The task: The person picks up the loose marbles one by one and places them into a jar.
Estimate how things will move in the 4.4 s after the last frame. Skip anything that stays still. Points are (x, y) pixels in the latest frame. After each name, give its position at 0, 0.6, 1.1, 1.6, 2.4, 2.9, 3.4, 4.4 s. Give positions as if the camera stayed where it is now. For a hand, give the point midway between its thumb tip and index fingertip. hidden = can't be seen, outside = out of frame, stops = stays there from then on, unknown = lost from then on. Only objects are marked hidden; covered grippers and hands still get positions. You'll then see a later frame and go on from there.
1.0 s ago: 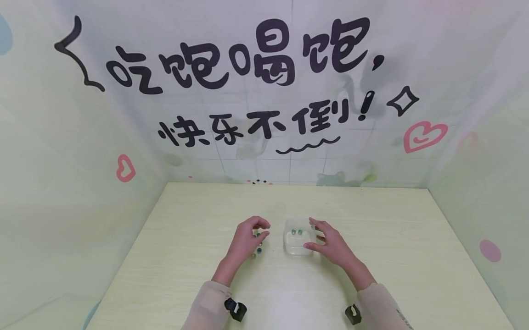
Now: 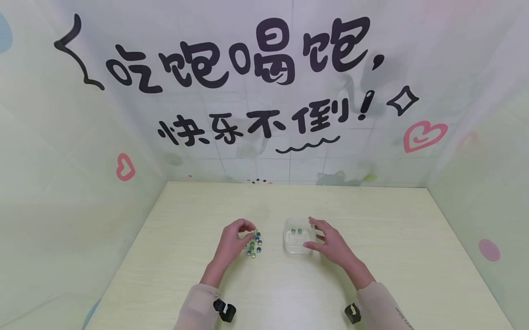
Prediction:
left hand: (248, 231) (242, 234) (241, 238) (239, 241) stops

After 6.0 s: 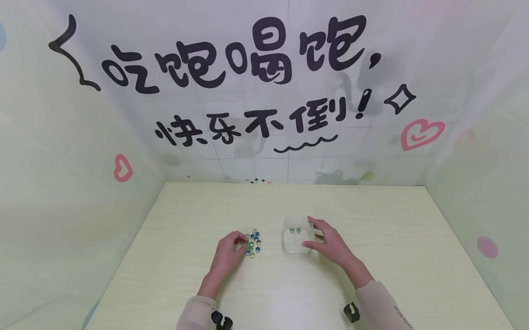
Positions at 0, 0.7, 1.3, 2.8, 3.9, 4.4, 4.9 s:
green glass marble: (248, 243) (252, 242) (257, 241) (273, 236) (285, 234) (287, 239) (287, 239)
left hand: (240, 243) (246, 243) (250, 240) (266, 235) (278, 234) (277, 232) (269, 232)

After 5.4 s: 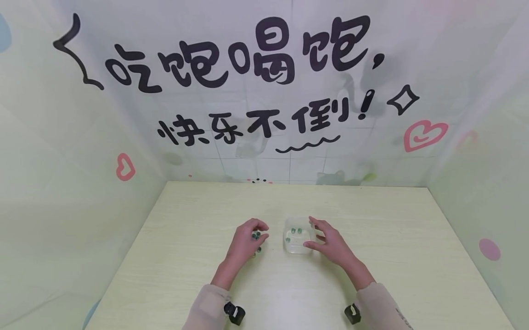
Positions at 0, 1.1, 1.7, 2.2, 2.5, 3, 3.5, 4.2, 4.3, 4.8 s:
left hand: (261, 231) (246, 232) (241, 236) (241, 238) (241, 239) (242, 240) (241, 240) (243, 238) (244, 238) (248, 238)

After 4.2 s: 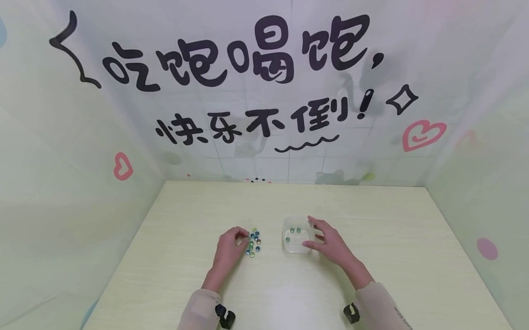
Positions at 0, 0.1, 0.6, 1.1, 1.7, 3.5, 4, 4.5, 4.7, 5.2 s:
green glass marble: (249, 237) (249, 237) (253, 237) (256, 235) (264, 233) (282, 234) (286, 234) (305, 235) stops
left hand: (242, 238) (243, 237) (246, 237) (250, 235) (256, 233) (274, 232) (277, 233) (276, 232) (273, 232) (262, 231)

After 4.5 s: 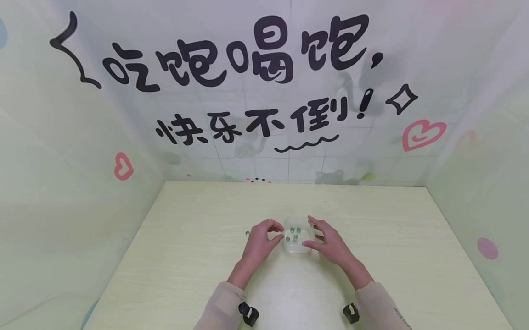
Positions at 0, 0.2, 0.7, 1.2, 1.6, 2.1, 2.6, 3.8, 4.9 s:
left hand: (276, 232) (273, 232) (262, 231) (248, 228) (241, 227) (238, 229) (241, 232) stops

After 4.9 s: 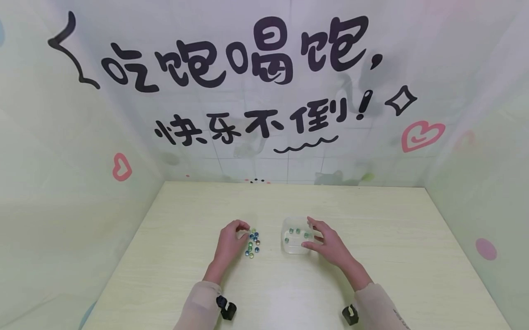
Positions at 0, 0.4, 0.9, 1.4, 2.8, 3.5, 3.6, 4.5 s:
green glass marble: (249, 232) (255, 231) (266, 231) (276, 231) hidden (289, 230) stops
left hand: (242, 231) (248, 230) (259, 230) (269, 230) (269, 232) (257, 233) (255, 234) (243, 240)

